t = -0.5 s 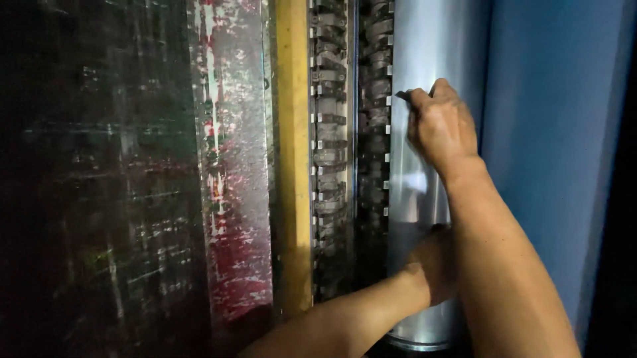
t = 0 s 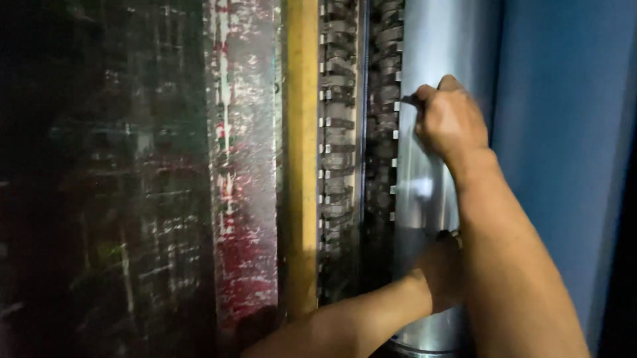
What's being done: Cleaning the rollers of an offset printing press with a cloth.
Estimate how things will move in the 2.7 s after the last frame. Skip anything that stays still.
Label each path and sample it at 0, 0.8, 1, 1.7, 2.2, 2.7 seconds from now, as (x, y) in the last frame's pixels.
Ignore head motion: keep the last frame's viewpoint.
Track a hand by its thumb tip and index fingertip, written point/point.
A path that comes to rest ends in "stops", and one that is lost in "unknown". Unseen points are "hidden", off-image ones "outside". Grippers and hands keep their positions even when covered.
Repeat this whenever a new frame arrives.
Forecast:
small dark scraper blade: (410, 100) (412, 142) (408, 146) (406, 157) (400, 157) (571, 238)
dark cleaning cloth: (447, 239) (453, 237) (448, 232) (450, 231) (443, 233) (442, 201)
left hand: (474, 272)/(472, 260) (464, 276)/(469, 263) (461, 273)/(478, 254) (466, 279)/(473, 255) (456, 270)/(464, 260) (448, 245)/(453, 205)
right hand: (423, 108)/(417, 99) (431, 155)/(419, 145) (420, 159)/(412, 148) (424, 162)/(408, 156) (418, 164)/(405, 159) (565, 247)/(576, 237)

